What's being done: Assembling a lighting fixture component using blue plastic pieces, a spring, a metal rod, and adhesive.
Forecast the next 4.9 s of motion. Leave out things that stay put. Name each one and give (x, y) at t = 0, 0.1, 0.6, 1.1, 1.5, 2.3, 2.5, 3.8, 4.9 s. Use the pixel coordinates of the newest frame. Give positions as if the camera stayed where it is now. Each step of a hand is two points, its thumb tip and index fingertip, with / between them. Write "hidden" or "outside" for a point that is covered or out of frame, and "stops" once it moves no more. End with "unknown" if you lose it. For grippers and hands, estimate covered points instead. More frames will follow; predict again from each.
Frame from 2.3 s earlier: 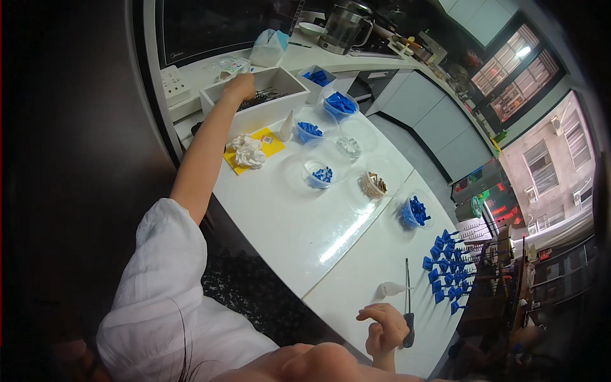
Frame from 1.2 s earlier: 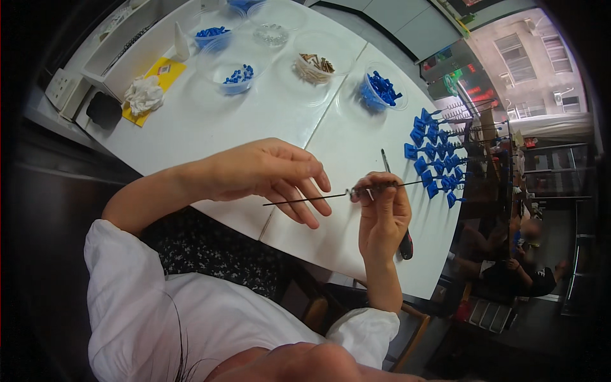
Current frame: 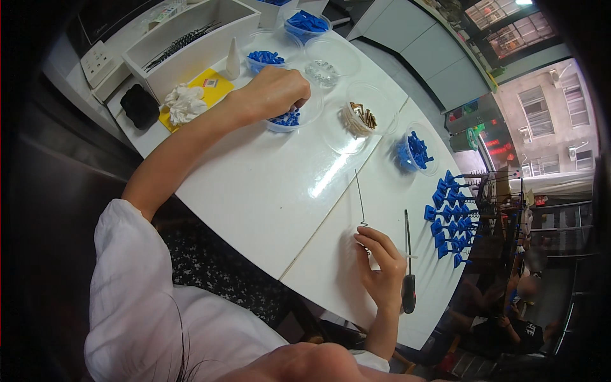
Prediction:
black metal rod with coiled spring section: (365, 226) (365, 225) (350, 235) stops
small blue plastic cap: hidden hidden (363, 173) (354, 214) (351, 219) (349, 237) (351, 236) (355, 242) (359, 242)
translucent white glue bottle: (389, 253) (389, 253) (389, 253) (389, 253) (389, 253) (378, 246) (378, 246) (389, 246) (396, 248)
left hand: (288, 101)/(290, 104) (288, 103)/(289, 106) (362, 171)/(367, 171) (351, 212)/(354, 211) (348, 218)/(352, 219) (335, 235)/(344, 218) (338, 236)/(348, 220) (340, 243)/(345, 220) (344, 242)/(348, 221)
right hand: (362, 248)/(359, 237) (360, 247)/(357, 237) (355, 259)/(355, 243) (396, 279)/(407, 275) (385, 263)/(405, 244) (373, 251)/(386, 234) (375, 250)/(384, 236) (388, 249)/(396, 239) (396, 249)/(403, 242)

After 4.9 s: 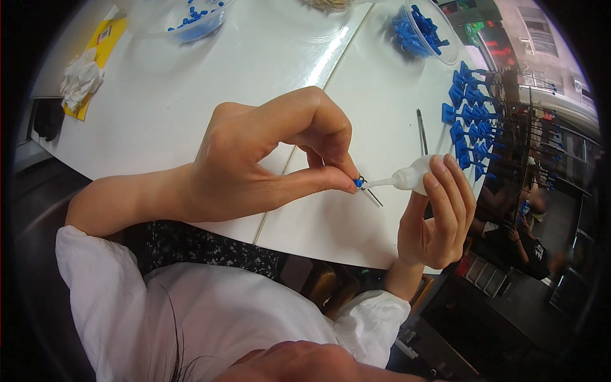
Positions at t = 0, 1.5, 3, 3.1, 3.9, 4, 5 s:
translucent white glue bottle: (416, 176) (422, 179) (426, 182) stops

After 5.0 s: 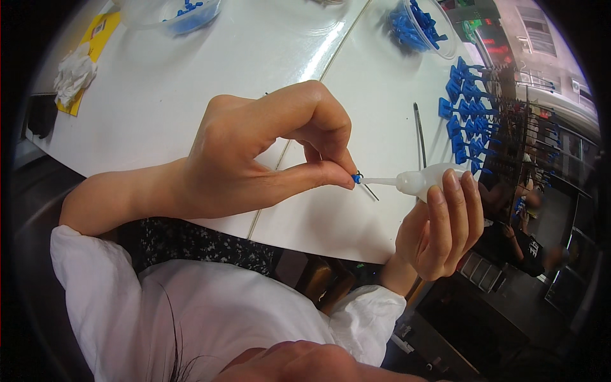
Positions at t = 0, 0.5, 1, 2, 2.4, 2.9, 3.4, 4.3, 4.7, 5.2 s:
small blue plastic cap: (357, 178) (357, 179) (355, 179) (358, 182) (364, 186) (357, 176) (360, 181) (370, 182) stops
translucent white glue bottle: (425, 181) (425, 184) (423, 183) (438, 180) (455, 172) (432, 138) (437, 117) (451, 131) (454, 136) (460, 141)
left hand: (330, 178)/(329, 148) (330, 179)/(329, 149) (333, 179)/(329, 149) (332, 180)/(328, 151) (330, 183)/(328, 149) (330, 181)/(331, 147) (341, 189)/(345, 147) (332, 184)/(351, 149) stops
right hand: (426, 185)/(436, 186) (425, 187)/(435, 189) (424, 187)/(433, 190) (427, 177)/(447, 176) (446, 187)/(459, 142) (445, 144)/(427, 105) (461, 118)/(433, 84) (472, 138)/(461, 93) (475, 144)/(470, 96) (481, 151)/(481, 104)

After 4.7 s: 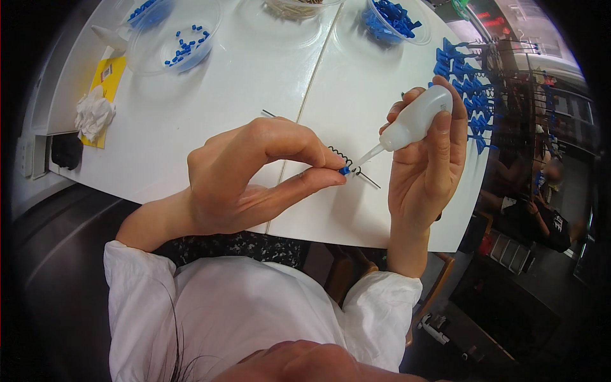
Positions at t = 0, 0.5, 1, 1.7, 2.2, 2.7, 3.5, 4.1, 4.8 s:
black metal rod with coiled spring section: (332, 150) (332, 150) (332, 150) (332, 150) (332, 150) (332, 150) (365, 164) (482, 174) (461, 204)
small blue plastic cap: (345, 171) (343, 171) (342, 171) (341, 171) (310, 175) (250, 123) (265, 140) (303, 170) (314, 185)
translucent white glue bottle: (415, 119) (420, 123) (422, 126) (425, 120) (397, 122) (381, 114) (376, 114) stops
right hand: (443, 122)/(437, 77) (449, 127)/(448, 83) (450, 133)/(453, 86) (453, 131)/(444, 87) (392, 130)/(401, 102) (375, 123)/(398, 101) (375, 162)/(353, 163) (473, 177)/(512, 140) (440, 192)/(441, 162)

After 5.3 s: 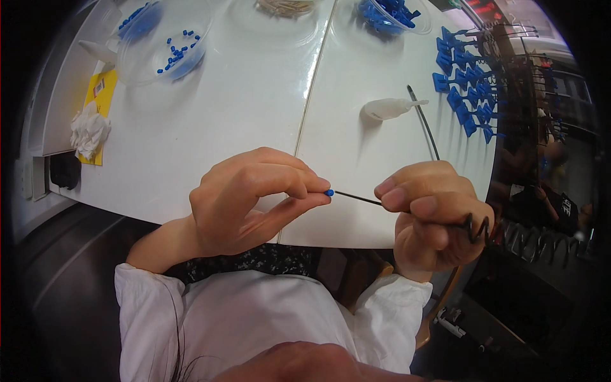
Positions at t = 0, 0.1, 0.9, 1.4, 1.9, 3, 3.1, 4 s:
black metal rod with coiled spring section: (473, 225) (469, 225) (460, 228) (457, 240) (453, 255) (399, 266) (393, 269) (425, 255)
right hand: (426, 257)/(419, 198) (407, 252)/(408, 197) (391, 241)/(396, 192) (398, 257)/(400, 200) (382, 248)/(391, 204) (386, 240)/(396, 199) (376, 243)/(392, 201) (378, 202)/(409, 200)

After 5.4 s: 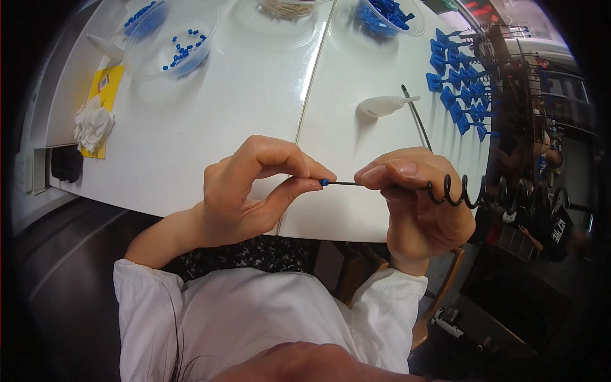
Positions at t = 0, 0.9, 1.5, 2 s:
black metal rod with coiled spring section: (434, 191) (437, 206) (431, 191) (423, 185)
small blue plastic cap: (325, 182) (327, 183) (326, 191) (330, 167)
left hand: (311, 184)/(303, 164) (316, 187)/(305, 160) (315, 198)/(317, 185) (309, 171)/(295, 144)
right hand: (376, 184)/(391, 165) (369, 186)/(393, 171) (364, 189)/(387, 178) (373, 168)/(379, 163)

